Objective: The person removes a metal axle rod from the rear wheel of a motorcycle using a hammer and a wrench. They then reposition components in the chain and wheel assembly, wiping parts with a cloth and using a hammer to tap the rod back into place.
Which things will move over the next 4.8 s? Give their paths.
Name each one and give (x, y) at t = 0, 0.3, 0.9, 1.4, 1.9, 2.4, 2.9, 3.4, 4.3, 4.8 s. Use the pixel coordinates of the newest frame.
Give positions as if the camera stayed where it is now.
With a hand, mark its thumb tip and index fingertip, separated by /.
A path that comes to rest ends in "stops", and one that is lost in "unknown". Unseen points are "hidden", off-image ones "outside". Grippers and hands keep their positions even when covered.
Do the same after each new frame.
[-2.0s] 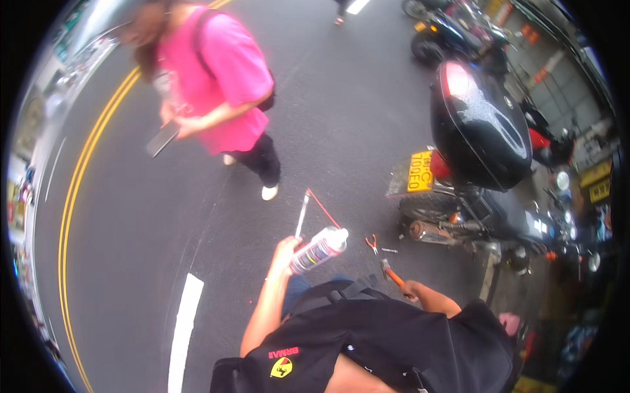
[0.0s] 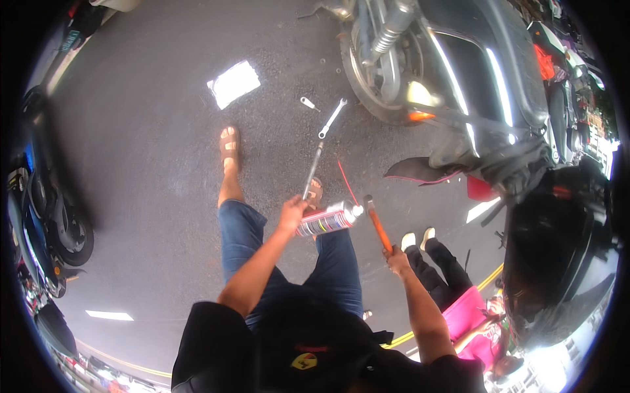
spray can with red straw: (328, 219) (288, 248) (320, 153) (330, 137) (343, 144) (327, 141) (333, 129) (328, 112) stops
metal axle rod: (312, 174) (273, 187) (324, 119) (325, 116) (303, 89) (316, 83) (327, 78) (333, 76) (324, 75) (322, 75)
hammer with orange handle: (379, 226) (348, 189) (353, 178) (325, 160) stops
left hand: (307, 200)/(301, 193) (268, 222)/(271, 222) (315, 133)/(316, 132) (322, 126)/(328, 130) (291, 92)/(289, 97) (293, 87)/(295, 88) (305, 83)/(308, 80) (319, 84)/(321, 80) (314, 83)/(315, 78) (314, 83)/(314, 78)
right hand: (382, 247)/(389, 249) (356, 207)/(364, 207) (355, 189)/(363, 183) (332, 139)/(350, 127) (344, 131)/(365, 118) (324, 129)/(340, 115) (334, 118)/(350, 108) (335, 98)/(351, 88) (336, 92)/(351, 80) (335, 92)/(350, 81)

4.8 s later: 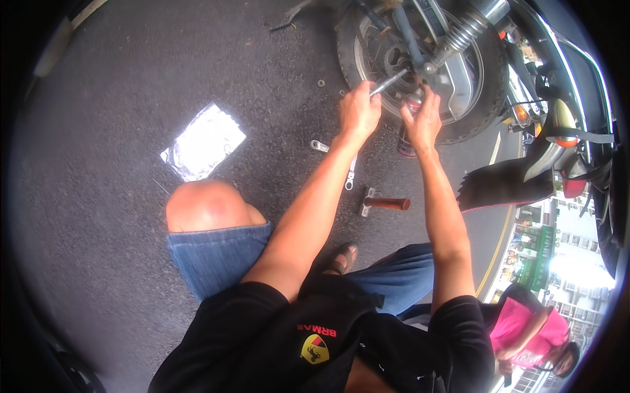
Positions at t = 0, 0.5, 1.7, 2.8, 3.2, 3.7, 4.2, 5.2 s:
spray can with red straw: (408, 129) (413, 130) (412, 129) (393, 174) (401, 169) stops
metal axle rod: (389, 82) (396, 77) (392, 76) (378, 71) (387, 73) (387, 75) (326, 98) (307, 137)
hammer with orange handle: (385, 203) (385, 203) (385, 203) (385, 203) (385, 203) (385, 203) (385, 203) (399, 222)
left hand: (379, 95)/(373, 88) (389, 77)/(389, 79) (383, 83)/(378, 75) (369, 74)/(359, 81) (371, 69)/(363, 84) (373, 77)/(367, 90) (301, 110)/(298, 120) (296, 21)/(290, 17)
right hand: (405, 103)/(426, 86) (409, 104)/(429, 85) (405, 104)/(422, 83) (400, 175)/(415, 162) (393, 73)/(385, 80) (403, 73)/(397, 71) (385, 108)/(375, 106) (400, 209)/(403, 199)

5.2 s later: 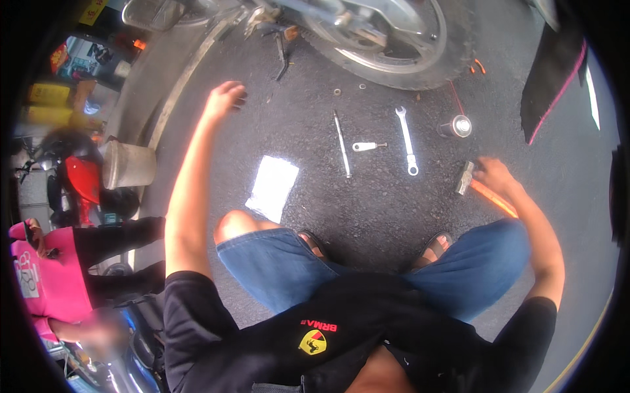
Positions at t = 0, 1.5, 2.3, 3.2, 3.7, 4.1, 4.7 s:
metal axle rod: (342, 144) (342, 144) (342, 144) (342, 144) (342, 144) (342, 144) (338, 91)
hammer with orange handle: (486, 192) (468, 170) stops
small metal chain adjuster with eyelet: (366, 146) (367, 147) (390, 54) (384, 47) (386, 42) (380, 37) (372, 38)
left hand: (242, 87)/(244, 84) (306, 137)/(302, 130) (369, 52)/(378, 55) (365, 41)/(380, 45) (367, 54)/(374, 54) (352, 148)/(343, 148) (330, 120)/(330, 124)
right hand: (478, 175)/(480, 161) (378, 153)/(378, 141) (403, 65)/(407, 52) (397, 56)/(399, 43) (387, 46)/(394, 34) (383, 44)/(389, 31) (377, 46)/(376, 35)

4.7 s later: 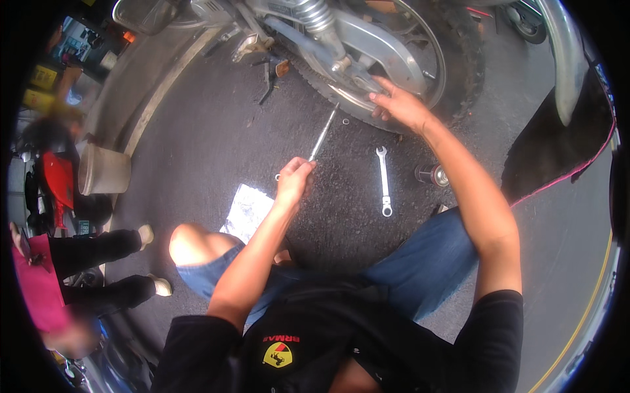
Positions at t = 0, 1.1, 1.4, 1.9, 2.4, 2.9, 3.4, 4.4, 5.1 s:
metal axle rod: (323, 135) (335, 124) (330, 124) (333, 117) (335, 118) (336, 115) (324, 126) stops
left hand: (312, 164)/(311, 169) (319, 157)/(317, 160) (313, 156)/(308, 156) (314, 150)/(308, 151) (317, 153)/(314, 154) (314, 150)/(314, 152) (280, 137)/(284, 143) (346, 78)/(340, 70) (359, 74)/(352, 69)
right hand: (371, 96)/(371, 79) (373, 97)/(373, 78) (374, 97)/(373, 77) (373, 97)/(372, 76) (372, 97)/(371, 75) (372, 97)/(371, 76) (373, 99)/(374, 73) (412, 104)/(415, 87) (411, 31)/(412, 33)

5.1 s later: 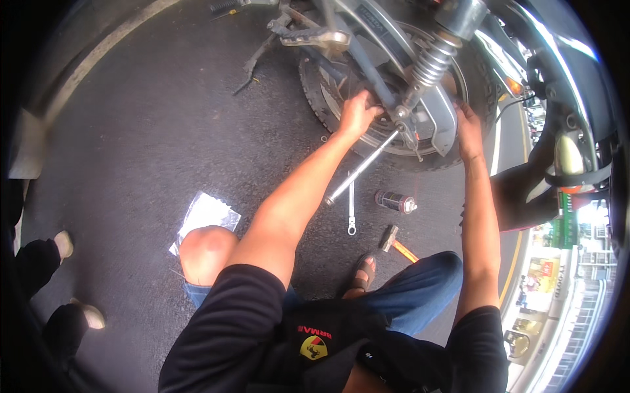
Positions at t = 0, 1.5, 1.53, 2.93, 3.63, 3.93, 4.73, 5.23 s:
metal axle rod: (362, 166) (362, 166) (362, 166) (362, 166) (362, 166) (362, 166) (368, 144) (367, 145)
motorcycle rear wheel: (399, 98) (424, 113) (425, 113) (433, 111) (429, 108) (423, 108) (440, 116) (444, 117)
left hand: (379, 109)/(372, 100) (371, 105)/(363, 110) (370, 107)/(364, 114) (380, 119)/(367, 115) (377, 117)/(375, 112) (372, 113)/(369, 111) (347, 164)/(331, 172) (345, 165)/(331, 174)
right hand: (455, 105)/(449, 103) (446, 103)/(431, 93) (448, 107)/(432, 95) (452, 81)/(436, 71) (451, 74)/(436, 64) (449, 79)/(433, 68) (453, 85)/(437, 74) (456, 85)/(442, 73)

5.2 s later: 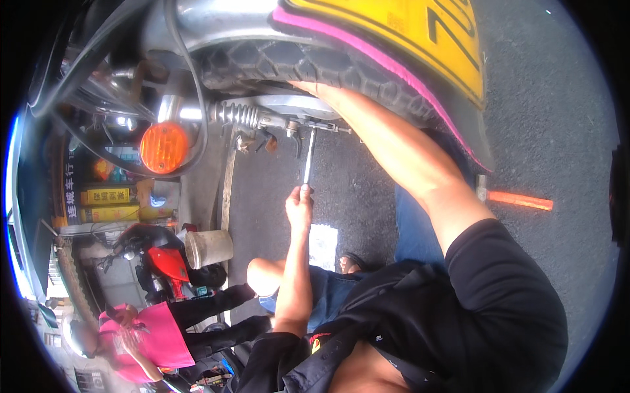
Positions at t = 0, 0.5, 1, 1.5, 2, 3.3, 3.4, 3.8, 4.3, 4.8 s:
metal axle rod: (309, 162) (311, 155) (322, 150) (331, 149) (334, 147) (333, 150) (333, 149) (330, 151) (325, 159) (339, 137)
motorcycle rear wheel: (320, 84) (330, 86) (315, 85) (316, 78) (311, 76) (372, 51) (371, 48) (379, 47) (388, 47) (390, 40)
left hand: (306, 185)/(312, 192) (306, 177)/(310, 186) (319, 172)/(326, 175) (326, 172)/(331, 174) (327, 172)/(334, 172) (328, 174)/(333, 172) (328, 174)/(333, 172) (325, 172)/(331, 168) (321, 181)/(326, 174) (330, 150)/(340, 148)
right hand: (276, 73)/(281, 67) (278, 69)/(282, 62) (290, 54)/(289, 51) (295, 49)/(300, 44) (295, 50)/(302, 43) (361, 26)/(368, 25) (351, 26)/(358, 24) (374, 28)/(381, 26) (377, 24)/(384, 22) (371, 19)/(379, 17)

